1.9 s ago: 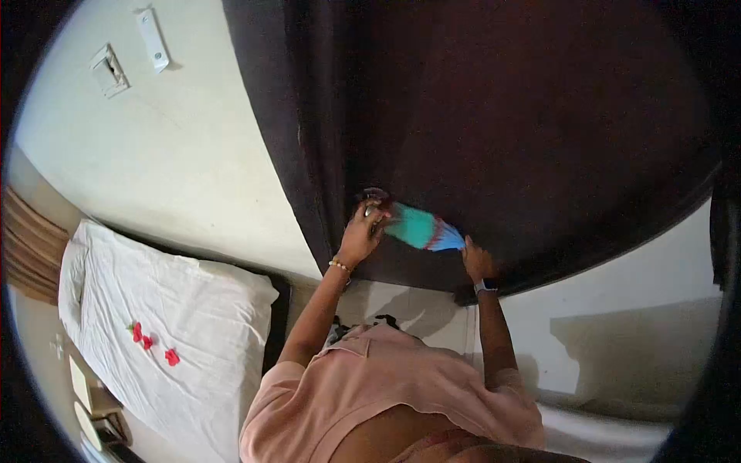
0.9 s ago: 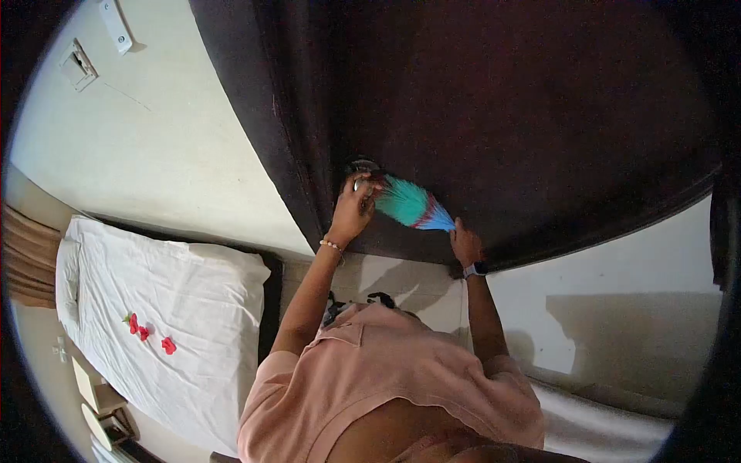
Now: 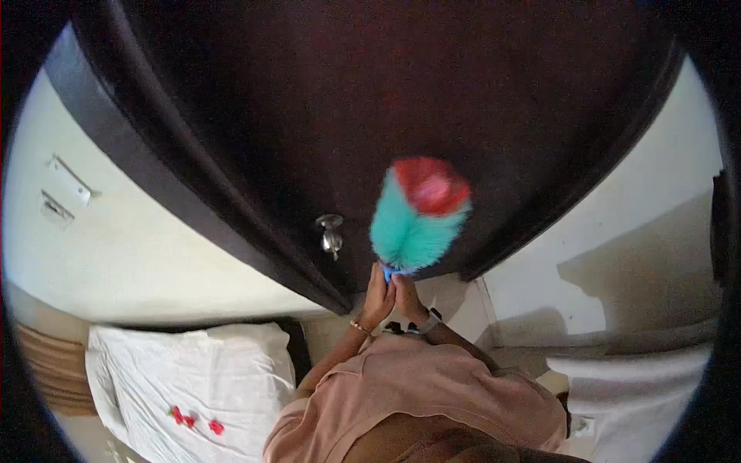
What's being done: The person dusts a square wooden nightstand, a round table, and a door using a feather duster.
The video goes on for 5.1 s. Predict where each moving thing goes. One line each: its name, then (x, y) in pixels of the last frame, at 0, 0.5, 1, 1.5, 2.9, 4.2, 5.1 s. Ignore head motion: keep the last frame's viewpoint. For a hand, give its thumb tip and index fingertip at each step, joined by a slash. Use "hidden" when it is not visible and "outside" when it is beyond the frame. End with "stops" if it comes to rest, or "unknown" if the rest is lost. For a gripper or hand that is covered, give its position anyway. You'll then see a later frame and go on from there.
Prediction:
teal and red feather duster: (412, 231) (362, 153) (443, 113) (460, 133) (525, 128) (497, 164) (406, 223)
left hand: (394, 281)/(391, 263) (388, 214)/(383, 212) (437, 190)/(428, 180) (464, 210)/(463, 202) (350, 244)/(351, 231) stops
right hand: (396, 272)/(388, 272) (428, 295)/(440, 278) (446, 317)/(460, 303) (447, 294)/(446, 283) (529, 173)/(530, 174) (468, 211)/(478, 203) (445, 245)/(449, 236)

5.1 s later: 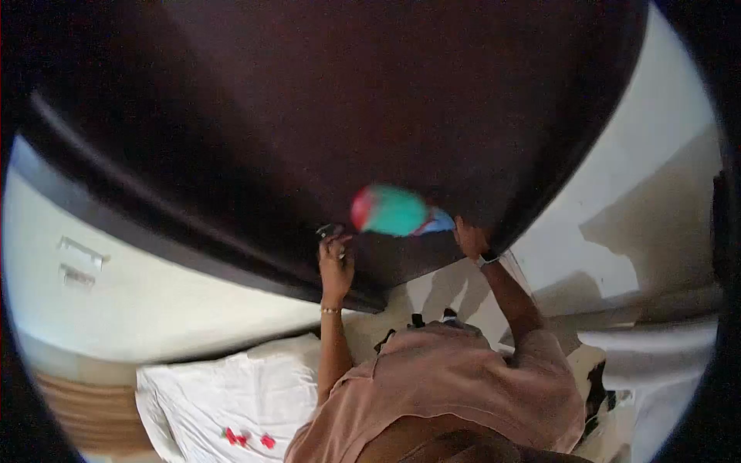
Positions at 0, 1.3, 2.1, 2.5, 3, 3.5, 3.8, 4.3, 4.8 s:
teal and red feather duster: (411, 215) (530, 140) (464, 193) (452, 215) (405, 233) (383, 251) (381, 259) (425, 274) (461, 315)
left hand: (347, 251)/(347, 237) (350, 254)/(352, 239) (350, 252)/(352, 237) (348, 252)/(349, 238) (345, 269)/(332, 247) (369, 376)/(367, 372) (372, 385)/(370, 382) (369, 370)/(369, 363) (358, 355)/(358, 349)
right hand: (455, 230)/(458, 220) (491, 185)/(491, 181) (439, 234)/(443, 229) (452, 258)/(458, 255) (440, 251)/(441, 239) (427, 255)/(420, 245) (421, 255)/(414, 246) (459, 282)/(459, 274) (474, 329)/(481, 327)

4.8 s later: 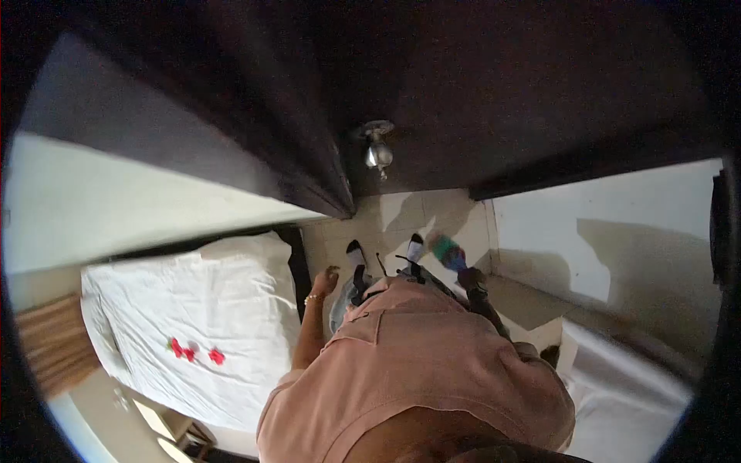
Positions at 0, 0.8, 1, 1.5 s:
teal and red feather duster: (449, 255) (398, 184) (395, 185) (422, 156)
left hand: (337, 274)/(338, 267) (339, 258)/(341, 247) (348, 264)/(348, 252) (333, 265)/(332, 251)
right hand: (459, 273)/(465, 274) (434, 194)/(435, 184) (427, 194)/(431, 181) (460, 178)/(462, 170)

